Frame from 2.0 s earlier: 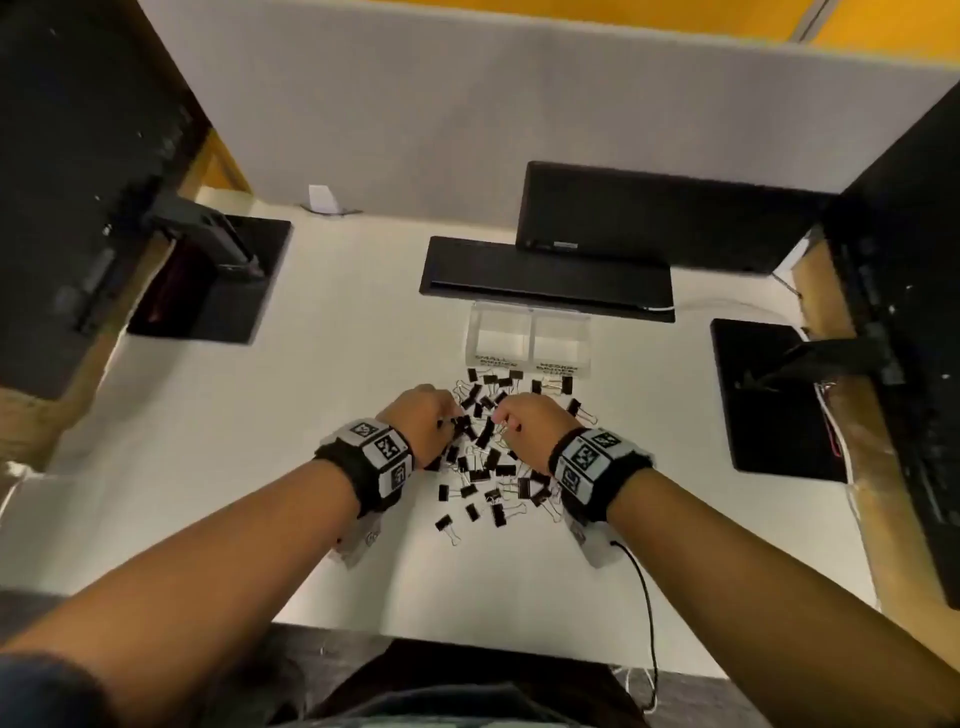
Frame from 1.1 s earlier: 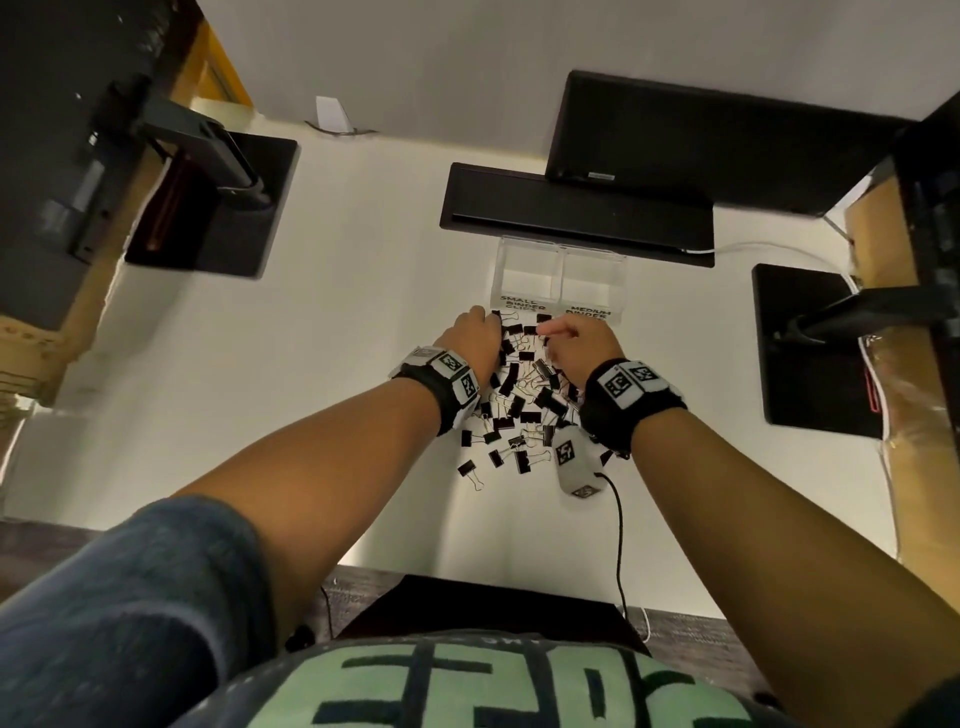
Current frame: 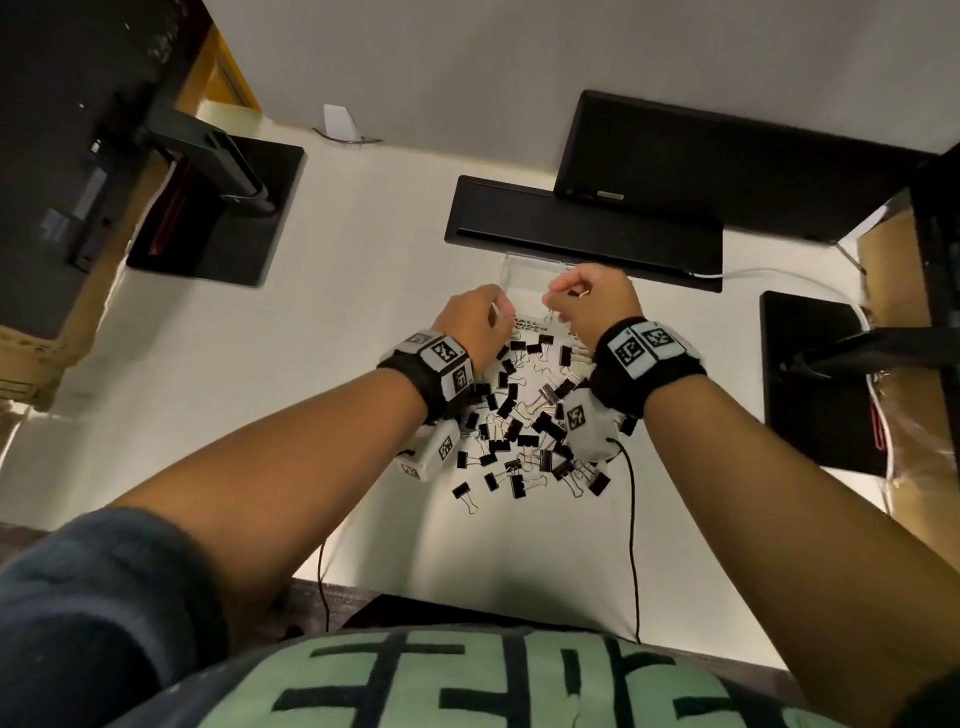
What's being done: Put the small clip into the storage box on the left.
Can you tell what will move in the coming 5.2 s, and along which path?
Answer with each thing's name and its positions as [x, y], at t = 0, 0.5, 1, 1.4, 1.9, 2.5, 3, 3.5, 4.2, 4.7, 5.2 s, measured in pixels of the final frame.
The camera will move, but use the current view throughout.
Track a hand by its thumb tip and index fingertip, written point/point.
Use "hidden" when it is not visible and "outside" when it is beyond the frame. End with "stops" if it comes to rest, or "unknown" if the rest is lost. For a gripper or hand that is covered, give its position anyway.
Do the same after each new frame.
small black binder clip: [576, 291] [515, 294] stops
small black binder clip: hidden [517, 346] [518, 352] [526, 327] [536, 295] [535, 315] [535, 315] hidden hidden hidden hidden
small black binder clip: hidden hidden hidden hidden hidden hidden [539, 374] [554, 282] [534, 299] stops
left hand: [506, 311]/[510, 313] [498, 378]/[507, 368] [480, 364]/[489, 354] [490, 363]/[498, 357] [490, 373]/[494, 360] [492, 366]/[493, 361] [525, 291]/[533, 285] [483, 325]/[486, 320] [486, 360]/[488, 359] [481, 379]/[498, 326] [480, 367]/[488, 349]
right hand: [546, 294]/[549, 287] [549, 294]/[524, 284] [531, 363]/[509, 339] [523, 369]/[523, 365] [543, 290]/[536, 281] [549, 384]/[531, 371] [554, 370]/[537, 367] [572, 275]/[550, 269] [551, 379]/[539, 358] [554, 381]/[528, 367] [526, 378]/[508, 373]

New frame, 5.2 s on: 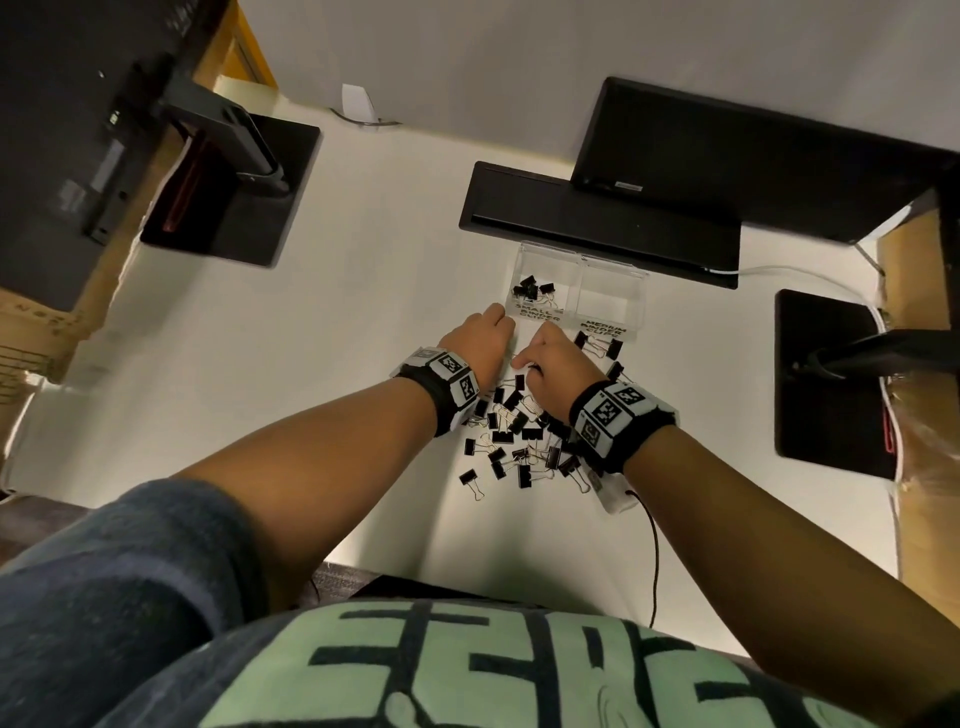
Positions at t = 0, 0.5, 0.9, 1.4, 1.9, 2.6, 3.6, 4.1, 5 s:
small black binder clip: hidden hidden [496, 346] [541, 264] [534, 282] hidden hidden hidden hidden
small black binder clip: hidden [522, 382] [551, 292] hidden hidden hidden hidden hidden hidden
small black binder clip: hidden hidden hidden hidden hidden [508, 397] [499, 382] [508, 382] [522, 377]
left hand: [490, 356]/[500, 337] [485, 354]/[495, 346] [488, 346]/[501, 349] [549, 269]/[557, 264] [535, 284]/[550, 272] [445, 387]/[458, 369] [418, 321]/[437, 321] [451, 358]/[453, 339] [437, 370]/[454, 357]
right hand: [536, 368]/[518, 362] [524, 386]/[520, 376] [562, 300]/[567, 292] [595, 294]/[580, 295] [545, 390]/[528, 384] [498, 397]/[501, 385] [494, 383]/[497, 370] [509, 382]/[495, 373] [514, 375]/[516, 367]

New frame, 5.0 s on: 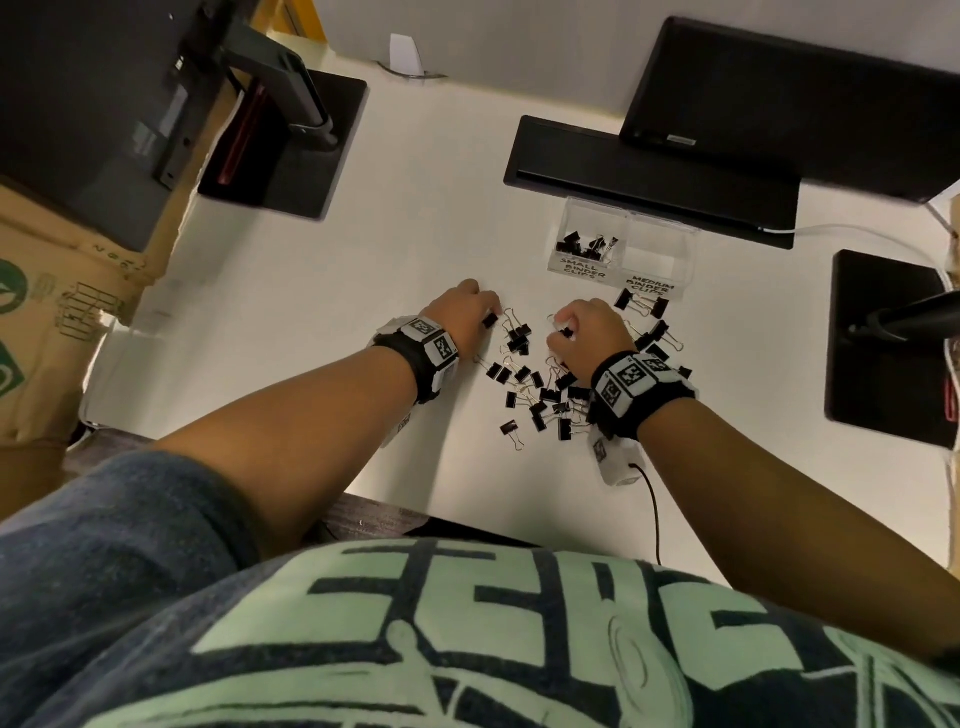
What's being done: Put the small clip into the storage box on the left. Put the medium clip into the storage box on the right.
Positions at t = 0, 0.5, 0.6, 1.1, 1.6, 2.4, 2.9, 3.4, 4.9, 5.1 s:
small black binder clip: [490, 320] [491, 306] [494, 289] [589, 220] hidden hidden hidden hidden hidden hidden
small black binder clip: hidden hidden hidden [567, 337] [635, 229] hidden hidden hidden hidden hidden
small black binder clip: hidden hidden hidden hidden hidden hidden [547, 365] [610, 259] hidden hidden
left hand: [480, 324]/[497, 312] [486, 309]/[489, 302] [492, 291]/[494, 285] [587, 221]/[595, 219] [582, 218]/[600, 214] [486, 379]/[500, 363] [496, 384]/[505, 367] [500, 382]/[508, 369] [544, 285]/[556, 284] [512, 373]/[524, 370]
right hand: [557, 329]/[560, 322] [525, 368]/[534, 368] [521, 368]/[529, 356] [558, 341]/[554, 331] [634, 229]/[619, 221] [541, 331]/[528, 328] [538, 366]/[534, 354] [617, 244]/[599, 237] [542, 405]/[538, 394] [545, 395]/[531, 380]

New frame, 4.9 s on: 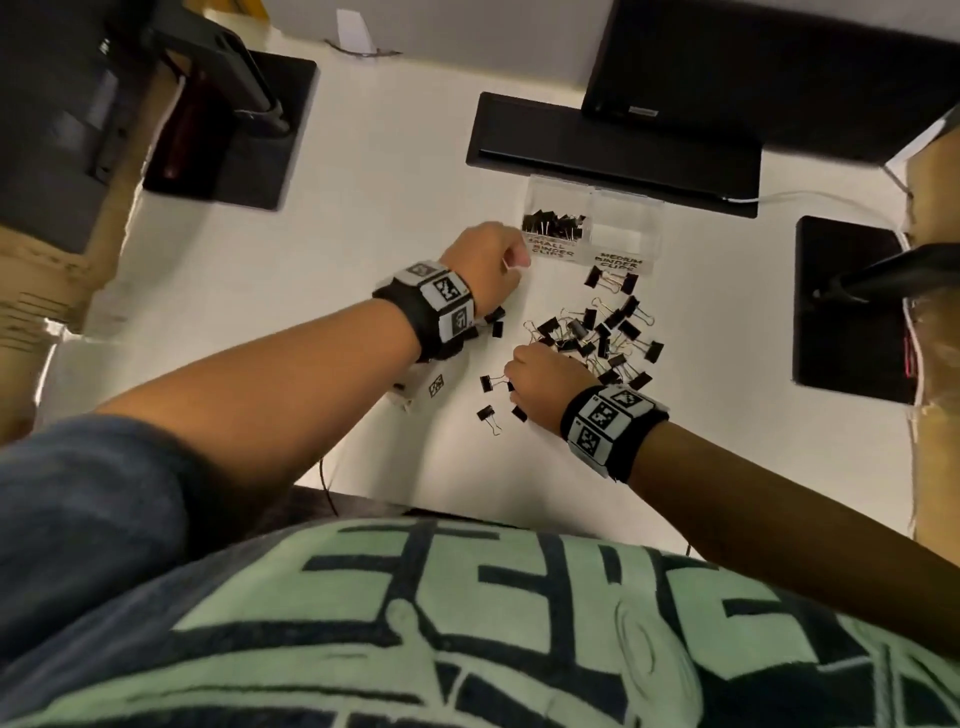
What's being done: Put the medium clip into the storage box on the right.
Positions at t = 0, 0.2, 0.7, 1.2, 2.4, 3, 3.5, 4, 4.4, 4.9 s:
small black binder clip: hidden hidden [552, 361] [533, 393] [574, 238] hidden hidden hidden hidden hidden
small black binder clip: [486, 383] [486, 383] [493, 381] [509, 366] hidden hidden hidden hidden hidden hidden
small black binder clip: [486, 413] [486, 413] [486, 413] [486, 413] [484, 402] [498, 294] [556, 211] hidden hidden hidden
left hand: [511, 267]/[523, 265] [484, 358]/[497, 354] [490, 392]/[490, 372] [495, 377]/[501, 363] [487, 412]/[486, 393] [509, 302]/[514, 302] [550, 213]/[564, 215] [547, 310]/[553, 306] [530, 390]/[539, 381] [533, 386]/[541, 369]
right hand: [517, 388]/[513, 377] [519, 378]/[505, 363] [561, 346]/[544, 353] [524, 407]/[517, 391] [574, 239]/[568, 230] [585, 200]/[563, 195] [579, 358]/[565, 366] [576, 383]/[568, 389] [585, 388]/[577, 385] [604, 390]/[608, 379]

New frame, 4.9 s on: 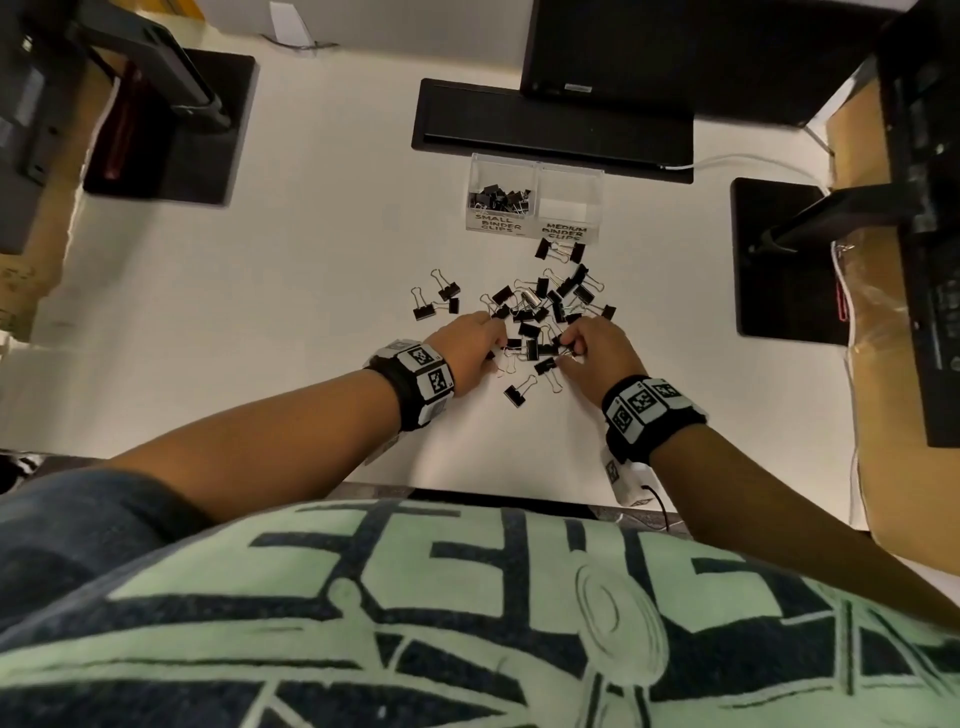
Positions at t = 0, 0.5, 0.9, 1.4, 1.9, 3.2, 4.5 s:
small black binder clip: [564, 348] [586, 342] [585, 343] [591, 342] [573, 346] [571, 173] hidden
left hand: [491, 357]/[499, 340] [478, 338]/[483, 340] [528, 359]/[528, 338] [482, 334]/[482, 316] [500, 313]/[506, 297] [527, 302]/[523, 296] [539, 240]/[543, 234]
right hand: [560, 355]/[563, 344] [585, 352]/[591, 338] [584, 348]/[587, 330] [574, 349]/[577, 337] [565, 353]/[565, 337] [555, 180]/[543, 172] [605, 300]/[590, 298]

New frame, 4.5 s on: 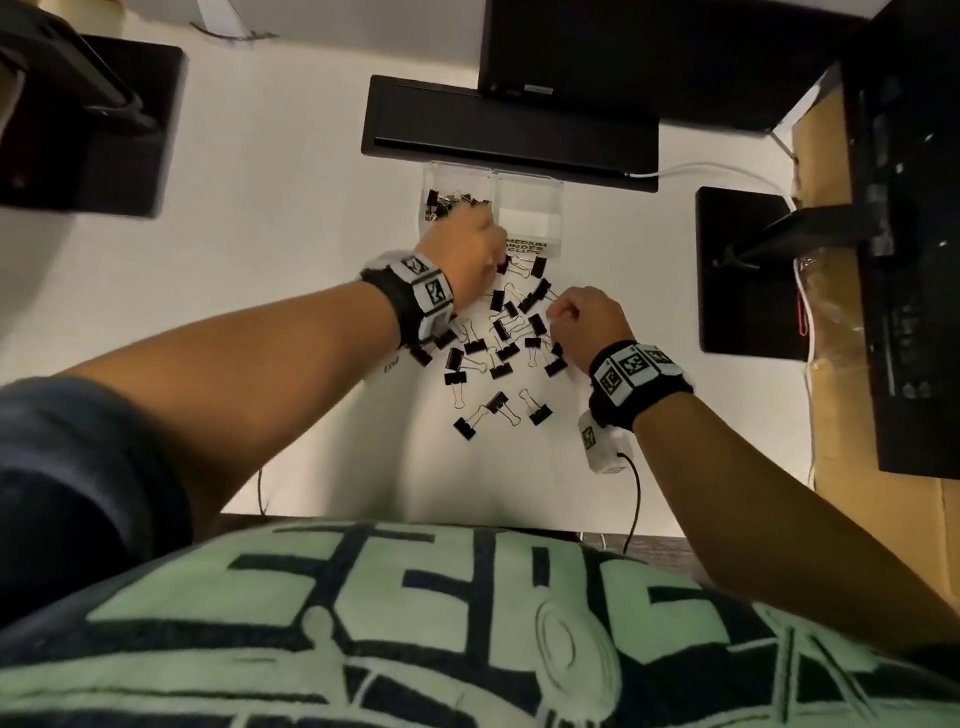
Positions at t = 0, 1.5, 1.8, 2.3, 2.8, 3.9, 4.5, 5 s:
small black binder clip: hidden [536, 341] [532, 340] [534, 322] [464, 320] hidden hidden hidden
medium black binder clip: hidden [509, 350] [481, 333] [396, 332] [360, 329] hidden hidden hidden
left hand: [496, 259]/[500, 252] [504, 355]/[518, 340] [479, 344]/[491, 320] [404, 337]/[406, 313] [358, 332]/[360, 309] [412, 326]/[407, 315] [392, 331]/[407, 300] [375, 318]/[387, 313]
right hand: [566, 320]/[551, 317] [535, 348]/[538, 332] [530, 344]/[540, 330] [533, 324]/[530, 318] [444, 335]/[445, 322] [540, 194]/[515, 182] [532, 325]/[540, 306] [530, 310]/[518, 281]

